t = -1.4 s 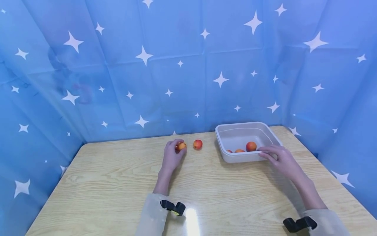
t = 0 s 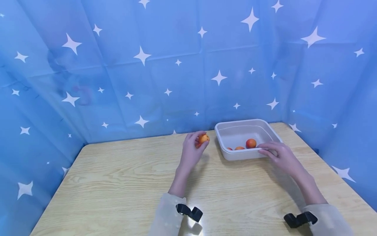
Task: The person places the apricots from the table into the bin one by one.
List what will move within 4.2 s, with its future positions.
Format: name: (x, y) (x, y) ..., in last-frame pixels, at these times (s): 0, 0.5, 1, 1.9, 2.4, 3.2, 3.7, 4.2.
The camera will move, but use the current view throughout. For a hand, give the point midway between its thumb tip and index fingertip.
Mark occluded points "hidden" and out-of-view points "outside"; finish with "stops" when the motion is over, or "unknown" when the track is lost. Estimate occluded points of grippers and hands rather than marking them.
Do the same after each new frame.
yellow-orange apricot: (204, 139) (214, 139) (223, 139) stops
left hand: (212, 138) (221, 137) (231, 138) (235, 139) (231, 138) (215, 134) (208, 138) (206, 143)

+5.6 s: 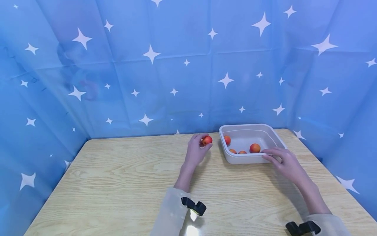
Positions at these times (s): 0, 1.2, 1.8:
red-orange apricot: (207, 141) (230, 143) (234, 151)
left hand: (215, 139) (238, 144) (241, 146)

